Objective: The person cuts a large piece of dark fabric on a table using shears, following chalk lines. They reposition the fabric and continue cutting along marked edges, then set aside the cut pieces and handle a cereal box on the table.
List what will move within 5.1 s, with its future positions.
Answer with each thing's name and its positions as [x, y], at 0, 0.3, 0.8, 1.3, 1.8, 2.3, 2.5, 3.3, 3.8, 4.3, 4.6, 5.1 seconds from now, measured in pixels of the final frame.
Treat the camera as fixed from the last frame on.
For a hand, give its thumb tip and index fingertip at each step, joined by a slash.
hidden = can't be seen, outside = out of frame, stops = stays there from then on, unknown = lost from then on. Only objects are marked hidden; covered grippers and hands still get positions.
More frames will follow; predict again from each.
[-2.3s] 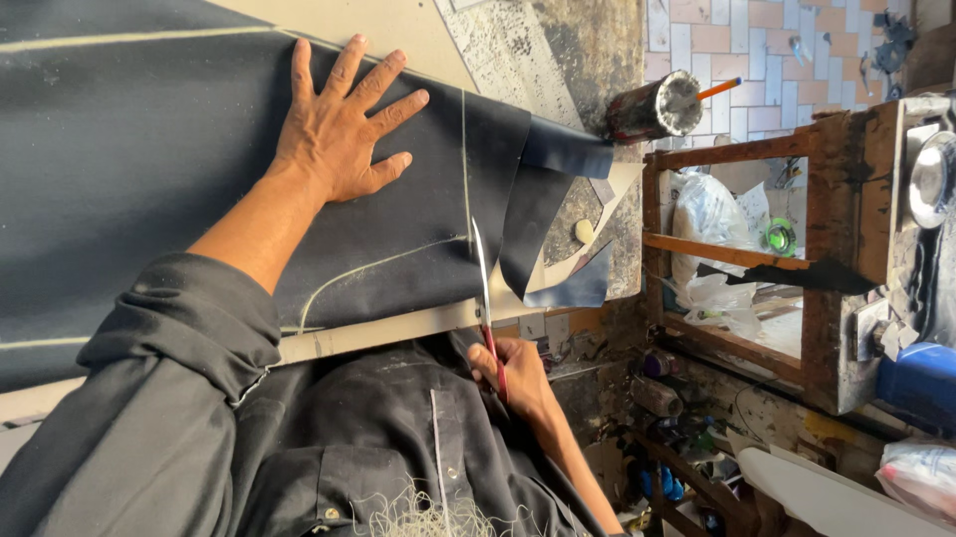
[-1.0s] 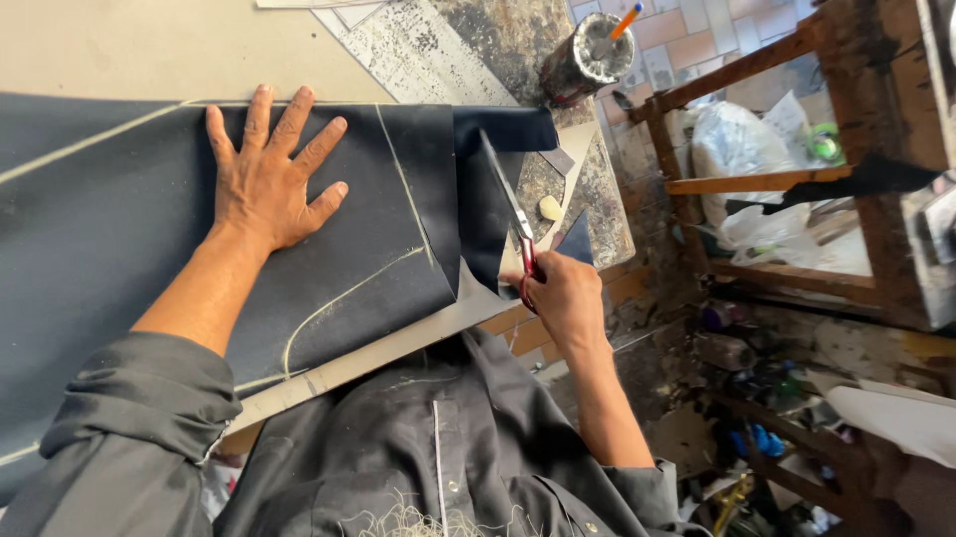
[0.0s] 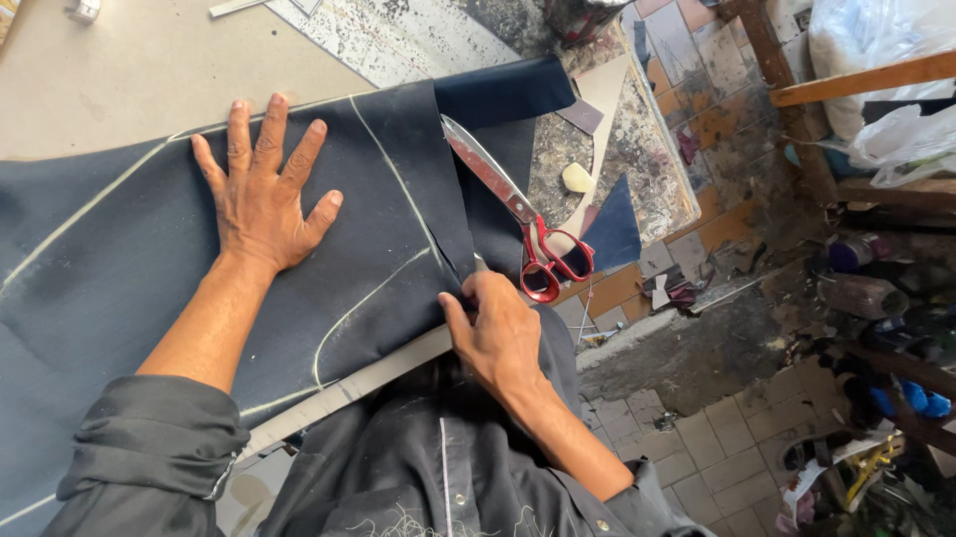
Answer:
red-handled shears: [523, 212] [523, 212] [523, 212] [523, 212] [509, 191] [536, 280] [548, 314] [450, 272] [434, 253] [411, 207] [414, 208] [377, 177]
large dark chalk-marked fabric: [172, 283] [163, 294] [185, 302] [187, 289] [191, 286] [178, 285] [159, 298] [180, 281] [188, 275] [193, 272] [199, 270] [193, 265]
left hand: [340, 196]/[327, 124] [342, 196]/[324, 123] [394, 190]/[316, 117] [417, 183]/[314, 115] [415, 179]/[310, 108] [397, 155]/[340, 89] [401, 152]/[340, 88] [367, 159]/[328, 93] [363, 155]/[322, 91] [354, 150]/[311, 83] [353, 153]/[313, 85] [346, 153]/[303, 85]
right hand: [443, 300]/[470, 295] [444, 293]/[480, 268] [469, 237]/[493, 226] [471, 228]/[493, 213] [530, 250]/[547, 226] [561, 349]/[570, 342] [563, 383]/[564, 361] [452, 301]/[477, 325] [426, 287]/[463, 307] [412, 245]/[450, 266] [412, 244]/[447, 260] [377, 202]/[425, 234]

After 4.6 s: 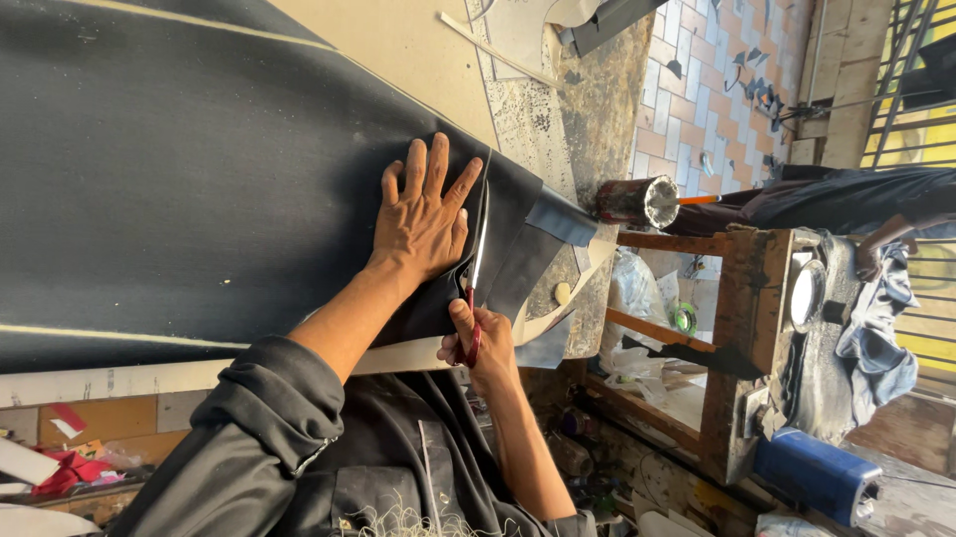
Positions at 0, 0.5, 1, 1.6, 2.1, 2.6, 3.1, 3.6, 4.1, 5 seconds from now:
red-handled shears: [474, 277] [479, 245] [479, 229] [473, 344] [453, 273] [458, 278] [453, 273] [451, 265] [455, 246] [464, 219]
large dark chalk-marked fabric: [224, 194] [218, 184] [208, 175] [201, 163] [197, 168] [194, 166] [211, 176] [209, 176] [211, 174] [197, 170]
left hand: [459, 213]/[475, 158] [455, 209]/[468, 152] [452, 204]/[461, 146] [446, 201]/[455, 142] stops
right hand: [458, 302]/[451, 323] [467, 261]/[465, 298] [469, 248]/[470, 294] [510, 359]/[473, 398] [439, 291]/[432, 321] [443, 296]/[435, 324] [436, 291]/[428, 322] [434, 282]/[427, 315] [440, 257]/[432, 289] [445, 232]/[439, 267]

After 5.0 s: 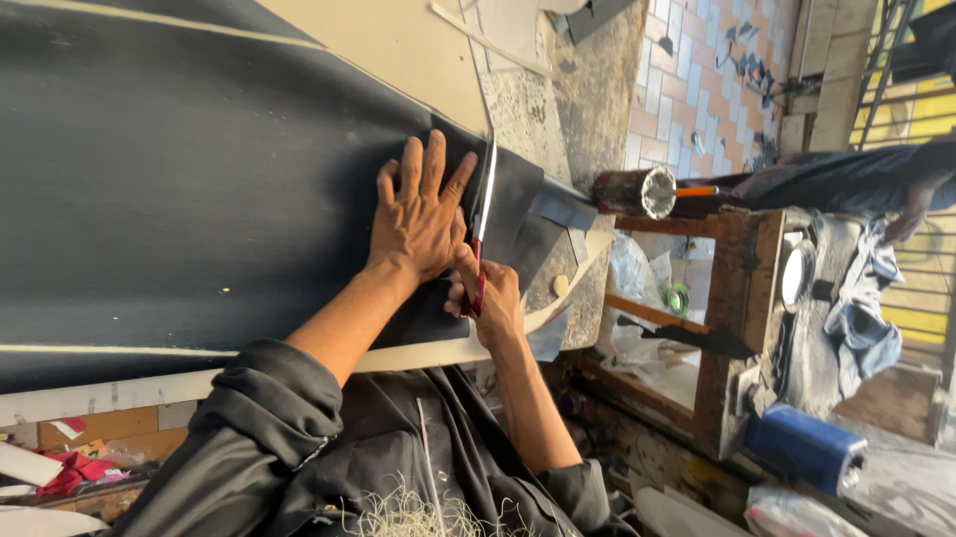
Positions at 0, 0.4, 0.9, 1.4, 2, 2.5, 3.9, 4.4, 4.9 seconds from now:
red-handled shears: [480, 231] [483, 217] [484, 199] [481, 192] [481, 180] [486, 176] [496, 157] stops
large dark chalk-marked fabric: [221, 197] [148, 183] [111, 170] [96, 157] [110, 157] [127, 159] outside outside outside
left hand: [455, 214]/[466, 155] [460, 212]/[466, 151] [454, 205]/[461, 148] [455, 197]/[462, 139] [455, 192]/[461, 135] [454, 191]/[463, 137] [384, 192]/[410, 132] [295, 22]/[277, 11] [288, 32]/[271, 17]
right hand: [463, 247]/[456, 277] [466, 227]/[463, 260] [470, 209]/[461, 245] [469, 201]/[460, 239] [461, 190]/[458, 229] [468, 186]/[465, 219] [430, 153]/[441, 117] [391, 163]/[414, 126] [390, 165]/[411, 128]

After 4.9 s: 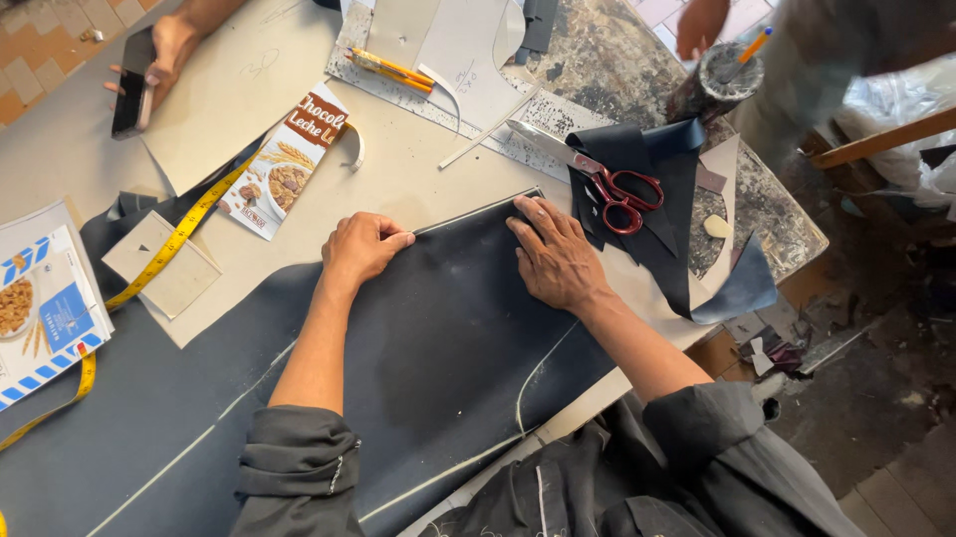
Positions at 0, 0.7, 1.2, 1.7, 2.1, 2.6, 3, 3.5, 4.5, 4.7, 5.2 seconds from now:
large dark chalk-marked fabric: [351, 395] [328, 390] [326, 389] [325, 386] [331, 382] [328, 396] [321, 394] [321, 395] [349, 393] [339, 401] [318, 397]
left hand: [414, 238]/[403, 237] [502, 281]/[486, 228] [489, 276]/[469, 223] [389, 239]/[380, 247] [398, 246]/[387, 250] [389, 236]/[373, 261] [331, 245]/[297, 259] [346, 261]/[343, 261] [420, 239]/[402, 232] [401, 246]/[387, 242] [465, 257]/[460, 222]

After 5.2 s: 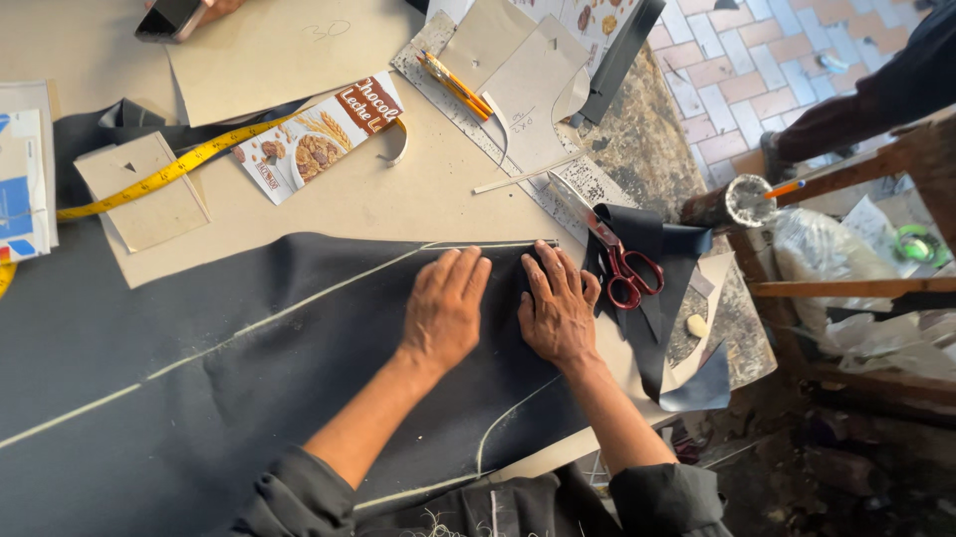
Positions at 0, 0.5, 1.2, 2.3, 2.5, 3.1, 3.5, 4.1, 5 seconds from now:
red-handled shears: [606, 239] [606, 239] [606, 239] [606, 239] [606, 239] [606, 239] [606, 239] [584, 214] [530, 143]
large dark chalk-marked fabric: [284, 388] [289, 402] [297, 398] [337, 369] [347, 365] [328, 362] [268, 402] [215, 434] [185, 439]
left hand: [479, 289]/[486, 255] [500, 312]/[485, 259] [501, 292]/[470, 249] [494, 291]/[470, 244] [489, 292]/[465, 243] [486, 287]/[476, 233] [493, 285]/[478, 232] [469, 230]/[436, 217] [454, 242]/[392, 231]
right hand: [528, 300]/[528, 256] [521, 295]/[524, 253] [518, 230]/[521, 224] [553, 226]/[535, 217] [551, 215]/[547, 213] [552, 212]/[544, 212] [533, 223]/[524, 215] [604, 256]/[613, 235] [526, 169]/[546, 165]

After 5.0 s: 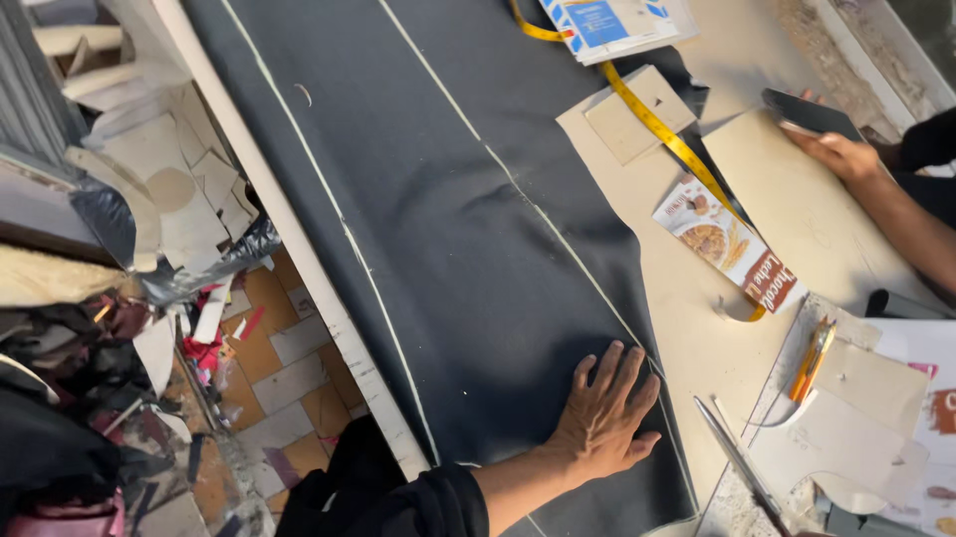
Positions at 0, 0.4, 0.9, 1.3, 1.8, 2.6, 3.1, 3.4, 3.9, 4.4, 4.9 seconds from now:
red-handled shears: [754, 489] [741, 478] [711, 433] [702, 415] [700, 410] [697, 403] [693, 401] [692, 401] [678, 385] stops
large dark chalk-marked fabric: [426, 224] [465, 280] [470, 285] [471, 291] [465, 293] [460, 293] [463, 296] [462, 295] [458, 295] stops
left hand: [653, 438]/[653, 375] [660, 438]/[662, 375] [657, 435]/[649, 374] [658, 437]/[650, 375] [658, 440]/[651, 375] [660, 442]/[651, 377] [661, 443]/[653, 378] [660, 443]/[652, 378] [660, 446]/[653, 379] [660, 445]/[650, 387] [655, 445]/[643, 409]
right hand: [723, 487]/[734, 509] [749, 511]/[769, 532] [712, 481]/[741, 487] [699, 467]/[735, 468] [700, 459]/[739, 466] [704, 454]/[737, 467] [694, 455]/[730, 456] [688, 455]/[740, 461] [675, 445]/[723, 444] [677, 438]/[719, 440] [666, 427]/[706, 441]

